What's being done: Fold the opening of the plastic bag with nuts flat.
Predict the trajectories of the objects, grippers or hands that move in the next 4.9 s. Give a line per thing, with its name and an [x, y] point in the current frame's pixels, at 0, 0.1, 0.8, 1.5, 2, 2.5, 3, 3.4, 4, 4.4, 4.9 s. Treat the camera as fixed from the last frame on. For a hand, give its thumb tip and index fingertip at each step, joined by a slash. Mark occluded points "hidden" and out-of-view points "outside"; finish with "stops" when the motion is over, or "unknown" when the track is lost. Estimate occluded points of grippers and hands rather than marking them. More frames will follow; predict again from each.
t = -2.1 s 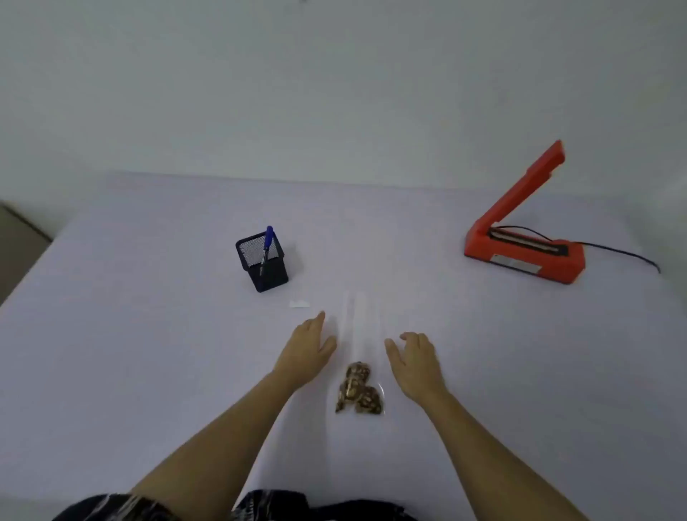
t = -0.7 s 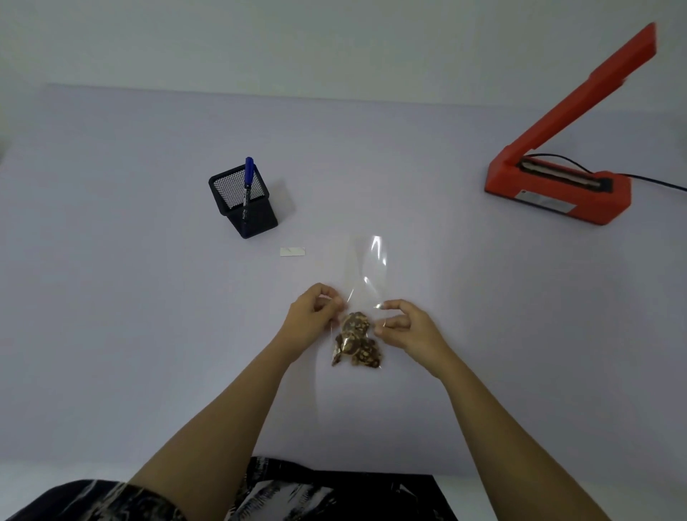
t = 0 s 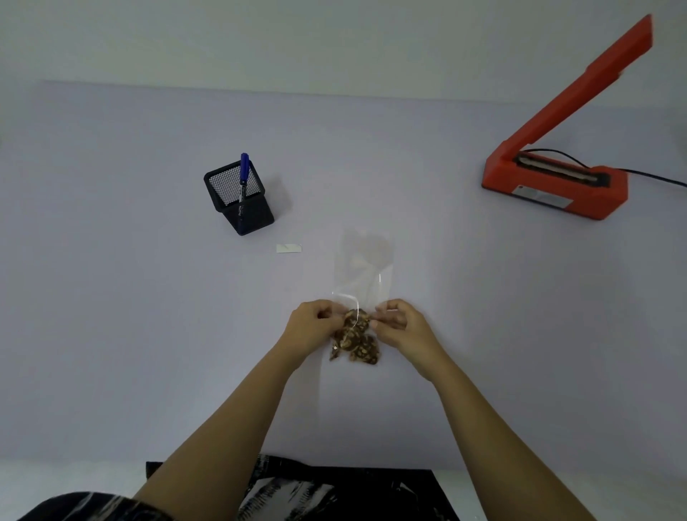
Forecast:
clear plastic bag of nuts: [359, 314] [359, 314] [358, 320] [355, 326] [357, 329] [359, 327] [362, 324] stops
left hand: [341, 321]/[347, 315] [340, 323]/[346, 317] [340, 320]/[341, 321] [341, 324]/[333, 328] [344, 326]/[349, 305] [352, 319]/[352, 315] [356, 314]/[338, 293] [353, 316]/[350, 314] [351, 310]/[351, 301] [351, 311]/[348, 271] [354, 310]/[349, 276]
right hand: [371, 326]/[376, 312] [370, 328]/[377, 312] [363, 323]/[366, 310] [359, 324]/[357, 321] [360, 326]/[358, 323] [364, 326]/[362, 318] [371, 321]/[374, 315] [373, 321]/[368, 309] [373, 314]/[369, 305] [370, 317]/[374, 274] [372, 316]/[380, 270]

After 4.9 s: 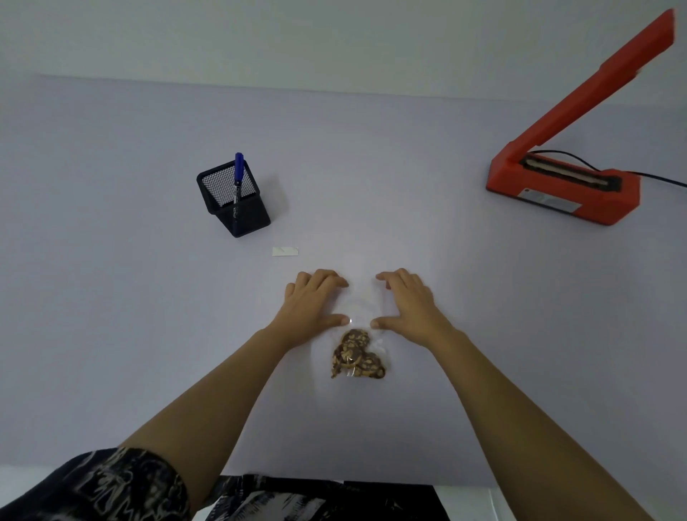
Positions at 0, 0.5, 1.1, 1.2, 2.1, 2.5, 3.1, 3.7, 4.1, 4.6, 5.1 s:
clear plastic bag of nuts: [360, 329] [361, 328] [359, 327] [360, 327] [358, 326] [359, 325] [358, 326] [359, 326] [358, 326] [366, 325] [438, 331]
left hand: [351, 317]/[346, 281] [345, 321]/[348, 319] [349, 318]/[350, 287] [351, 318]/[352, 279] [347, 320]/[343, 311] [352, 317]/[353, 273] [350, 318]/[354, 253] [350, 315]/[351, 289] [351, 316]/[351, 262] [362, 314]/[361, 258] [434, 321]/[438, 265]
right hand: [369, 323]/[378, 275] [372, 325]/[366, 317] [372, 320]/[365, 286] [372, 320]/[367, 282] [372, 318]/[367, 292] [371, 318]/[364, 273] [366, 319]/[365, 257] [370, 316]/[362, 280] [369, 317]/[366, 266] [380, 315]/[383, 267] [455, 326]/[462, 277]

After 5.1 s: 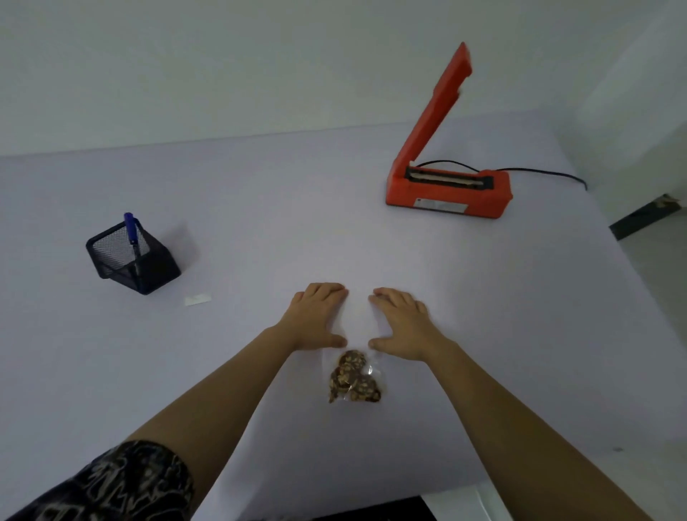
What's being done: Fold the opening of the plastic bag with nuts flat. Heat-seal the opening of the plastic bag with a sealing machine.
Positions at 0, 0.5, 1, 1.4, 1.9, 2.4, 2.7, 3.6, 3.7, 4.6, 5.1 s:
clear plastic bag of nuts: [357, 348] [397, 337] [396, 336] [396, 336] [396, 336] [395, 338] [409, 333] [448, 296] stops
red heat sealing machine: [445, 189] [445, 189] [445, 189] [447, 191] [447, 246] [448, 246] [448, 246] [448, 246] [448, 246] [449, 240] [438, 244]
left hand: [351, 339]/[349, 284] [391, 323]/[392, 273] [404, 226]/[388, 194] [408, 215]/[402, 184] [390, 270]/[387, 228] [388, 295]/[372, 297] [401, 303]/[402, 305] [433, 270]/[440, 282] stops
right hand: [371, 340]/[373, 291] [411, 321]/[415, 282] [476, 234]/[504, 208] [481, 227]/[506, 199] [487, 292]/[516, 256] [422, 296]/[427, 296] [429, 294]/[430, 291] [557, 150]/[548, 139] [556, 96]/[546, 72] [515, 189]/[503, 179] [502, 225]/[501, 210]

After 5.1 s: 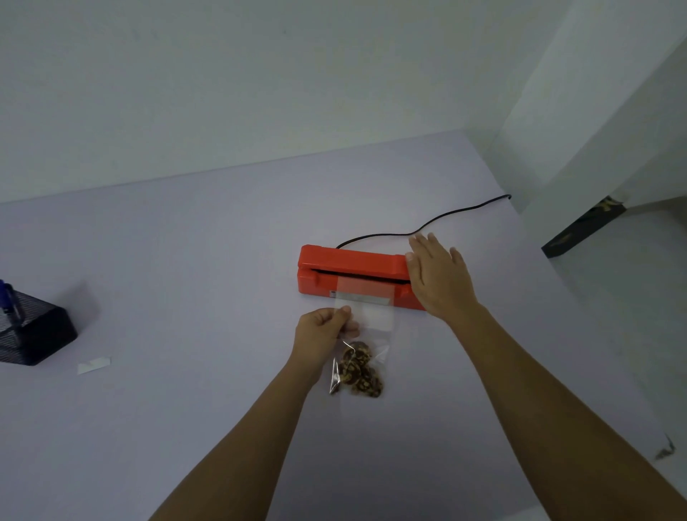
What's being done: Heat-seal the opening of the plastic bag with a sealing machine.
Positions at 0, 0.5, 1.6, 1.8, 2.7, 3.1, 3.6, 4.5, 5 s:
clear plastic bag of nuts: [361, 339] [359, 339] [359, 340] [359, 341] [360, 337] [359, 338] [358, 338] [365, 310] [368, 316]
left hand: [348, 308]/[355, 321] [347, 308]/[354, 321] [346, 309]/[353, 322] [346, 309]/[353, 321] [347, 308]/[354, 320] [346, 308]/[352, 322] [347, 308]/[353, 322] [339, 283]/[348, 294] [346, 279]/[348, 272]
right hand: [412, 256]/[415, 238] [416, 255]/[415, 235] [416, 256]/[414, 235] [416, 256]/[414, 235] [404, 229]/[417, 193] [300, 187]/[310, 148] [359, 179]/[363, 167] [399, 291]/[424, 253] [402, 290]/[428, 252]

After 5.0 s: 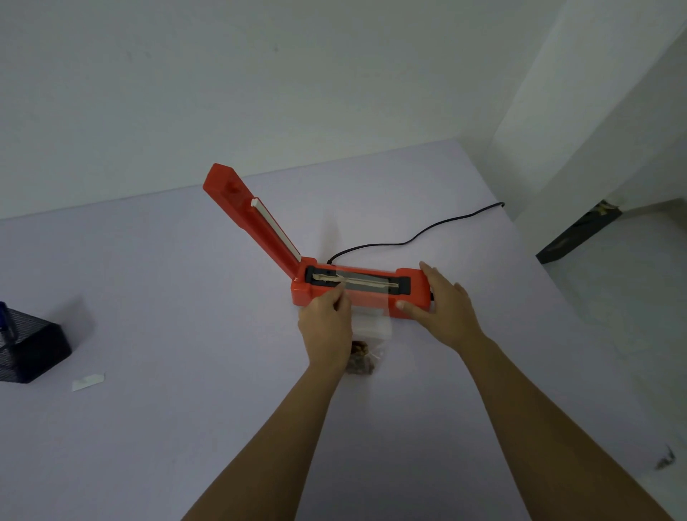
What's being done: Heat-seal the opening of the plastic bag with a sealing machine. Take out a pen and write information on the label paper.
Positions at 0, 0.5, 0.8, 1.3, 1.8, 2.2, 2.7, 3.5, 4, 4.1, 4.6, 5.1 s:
clear plastic bag of nuts: [365, 328] [365, 327] [375, 318] [368, 317] [284, 358] [199, 448] stops
red heat sealing machine: [357, 288] [359, 288] [359, 287] [360, 287] [374, 279] stops
blue marker pen: [7, 333] [7, 333] [7, 333] [7, 333] [7, 333] [7, 333] [7, 333] [7, 333] [7, 333] [7, 333] outside outside
left hand: [342, 291]/[345, 283] [341, 289]/[345, 293] [357, 282]/[357, 284] [344, 283]/[346, 289] [255, 331]/[261, 336] [164, 411]/[172, 420] [168, 404]/[171, 412] outside outside outside outside outside
right hand: [399, 300]/[424, 261] [400, 299]/[425, 261] [400, 299]/[424, 263] [401, 300]/[426, 263] [364, 314]/[359, 311] [212, 437]/[211, 435] [221, 418]/[220, 418] [179, 358]/[181, 352] outside outside outside outside

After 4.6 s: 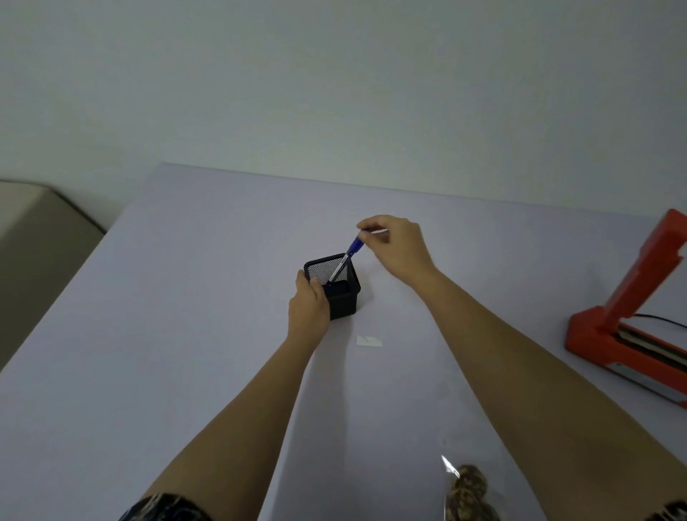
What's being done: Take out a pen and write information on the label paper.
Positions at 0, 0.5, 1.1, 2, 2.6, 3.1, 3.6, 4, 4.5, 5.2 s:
blue marker pen: [345, 261] [383, 239] [419, 256] [442, 320] [405, 347] [412, 343] [399, 345] stops
small blue pen cap: hidden [355, 267] [328, 308] [294, 361] stops
left hand: [314, 278]/[310, 273] [362, 265]/[357, 263] [395, 291]/[408, 318] [301, 361]/[287, 349] [359, 346]/[356, 324] [360, 349]/[358, 329] [363, 350]/[358, 337] [359, 345]/[355, 348] [351, 354]/[354, 346] [349, 361]/[354, 349]
right hand: [364, 234]/[358, 229] [423, 201]/[423, 191] [408, 254]/[406, 275] [408, 303]/[418, 319] [381, 319]/[381, 335] [382, 317]/[385, 340] [372, 320]/[377, 341] [375, 320]/[380, 340] [374, 321]/[379, 343] [379, 323]/[383, 344]

